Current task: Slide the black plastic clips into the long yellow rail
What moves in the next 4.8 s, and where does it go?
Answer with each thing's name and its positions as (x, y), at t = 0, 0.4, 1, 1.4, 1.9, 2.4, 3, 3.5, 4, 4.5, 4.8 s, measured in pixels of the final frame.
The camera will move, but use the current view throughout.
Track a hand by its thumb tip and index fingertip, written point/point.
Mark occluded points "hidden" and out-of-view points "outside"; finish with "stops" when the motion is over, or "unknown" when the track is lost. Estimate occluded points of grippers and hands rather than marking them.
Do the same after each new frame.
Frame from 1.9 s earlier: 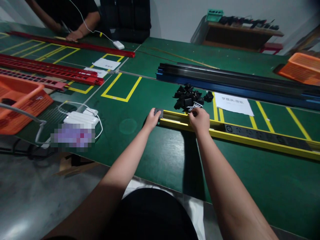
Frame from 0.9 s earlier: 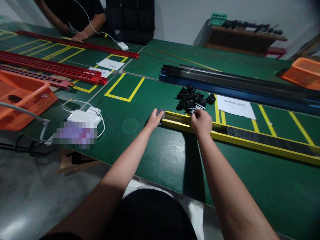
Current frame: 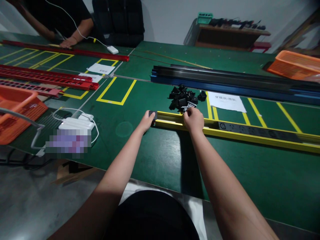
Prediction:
black plastic clip: (153, 116) (153, 116) (160, 116) (161, 113) (206, 122) (213, 124) stops
black plastic clip: (202, 96) (202, 96) (202, 96) (202, 96) (202, 96) (202, 96) (200, 97) (198, 92) (204, 88) (164, 105) (155, 114)
left hand: (154, 113)/(155, 113) (155, 113)/(155, 114) (160, 116)/(156, 106) (162, 126)/(152, 104) (162, 126)/(156, 107) (158, 116)/(155, 107) (153, 110)/(158, 108) (154, 110)/(159, 109) (154, 110)/(159, 109) (156, 112)/(156, 104) (153, 113)/(152, 109)
right hand: (187, 113)/(187, 113) (188, 112)/(187, 113) (183, 111)/(184, 110) (156, 115)/(162, 107) (194, 122)/(207, 114) (205, 95)/(213, 93) (197, 98)/(200, 98) (196, 92)/(197, 91) (201, 89)/(202, 86) (167, 110)/(168, 108) (162, 118)/(164, 112)

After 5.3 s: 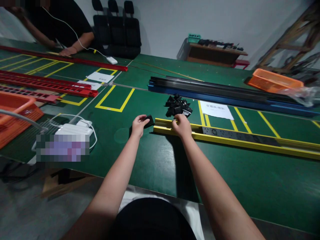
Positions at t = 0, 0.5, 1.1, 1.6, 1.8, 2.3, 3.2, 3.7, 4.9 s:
left hand: (149, 120)/(145, 116) (149, 120)/(146, 116) (149, 119)/(148, 117) (146, 124)/(145, 118) (147, 126)/(148, 118) (150, 118)/(150, 118) stops

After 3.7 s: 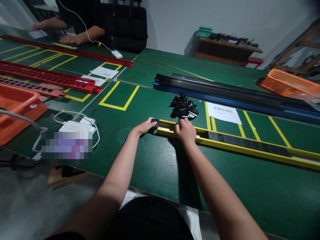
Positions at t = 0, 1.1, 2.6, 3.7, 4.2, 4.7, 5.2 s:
black plastic clip: (154, 125) (155, 125) (156, 123) (159, 123) (167, 126) (162, 125) (193, 130)
left hand: (157, 122)/(156, 122) (154, 118)/(155, 121) (161, 124)/(157, 121) (164, 124)/(159, 120) (159, 121)/(161, 125) (164, 134)/(162, 119) (165, 135)/(162, 120)
right hand: (179, 124)/(178, 125) (173, 122)/(175, 125) (173, 122)/(175, 125) (173, 122)/(176, 125) (174, 121)/(176, 124) (161, 124)/(168, 121) (183, 129)/(195, 122)

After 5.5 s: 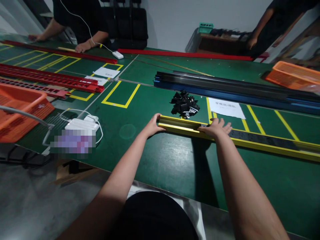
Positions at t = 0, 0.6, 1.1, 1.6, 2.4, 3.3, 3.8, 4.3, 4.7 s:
black plastic clip: hidden (190, 111) (178, 112) (164, 111) (156, 119) (163, 121) (163, 119) (198, 126) (197, 126)
left hand: (165, 130)/(162, 116) (166, 130)/(162, 114) (162, 111)/(163, 108) (164, 110)/(162, 105) (156, 114)/(158, 117) (163, 118)/(158, 113) (162, 128)/(162, 115) stops
right hand: (198, 127)/(211, 121) (183, 113)/(187, 113) (183, 114)/(186, 109) (168, 116)/(169, 109) (175, 119)/(176, 120) (176, 117)/(178, 121) (159, 118)/(167, 113) (188, 124)/(200, 118) (185, 123)/(187, 120)

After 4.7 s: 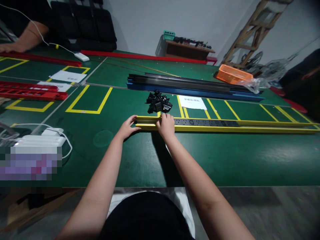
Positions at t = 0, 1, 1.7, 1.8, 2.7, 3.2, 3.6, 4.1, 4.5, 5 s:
black plastic clip: hidden hidden hidden hidden (164, 104) (145, 104) (144, 107) (131, 108) (121, 117) (129, 121)
left hand: (140, 129)/(137, 116) (141, 128)/(138, 116) (134, 122)/(132, 114) (133, 122)/(130, 115) (131, 119)/(129, 116) (142, 104)/(140, 100) (143, 108)/(140, 103) (132, 108)/(130, 105) (120, 115)/(120, 113) (124, 116)/(130, 118)
right hand: (160, 120)/(162, 117) (164, 109)/(164, 106) (163, 110)/(164, 108) (163, 110)/(164, 108) (164, 108)/(163, 107) (146, 105)/(149, 99) (146, 109)/(150, 105) (150, 115)/(148, 108) (157, 116)/(157, 115) (157, 115)/(158, 117)

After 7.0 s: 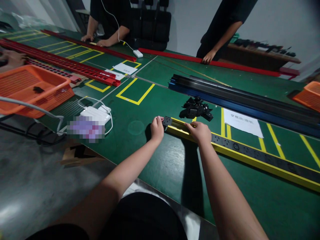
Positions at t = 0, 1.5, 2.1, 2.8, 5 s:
black plastic clip: (166, 121) (180, 126) (211, 136) hidden (224, 141)
left hand: (159, 117)/(163, 119) (176, 132)/(175, 114) (175, 134)/(177, 120) (167, 115)/(167, 110) (167, 117)/(166, 116)
right hand: (186, 124)/(190, 128) (186, 123)/(189, 128) (195, 132)/(205, 125) (202, 123)/(205, 117) (201, 126)/(200, 130)

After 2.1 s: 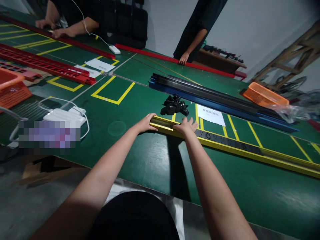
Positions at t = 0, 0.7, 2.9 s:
black plastic clip: (187, 129) hidden (197, 132)
left hand: (156, 131)/(157, 117) (147, 113)/(147, 108) (148, 115)/(147, 114)
right hand: (174, 127)/(182, 120) (179, 118)/(181, 112) (179, 121)/(178, 124)

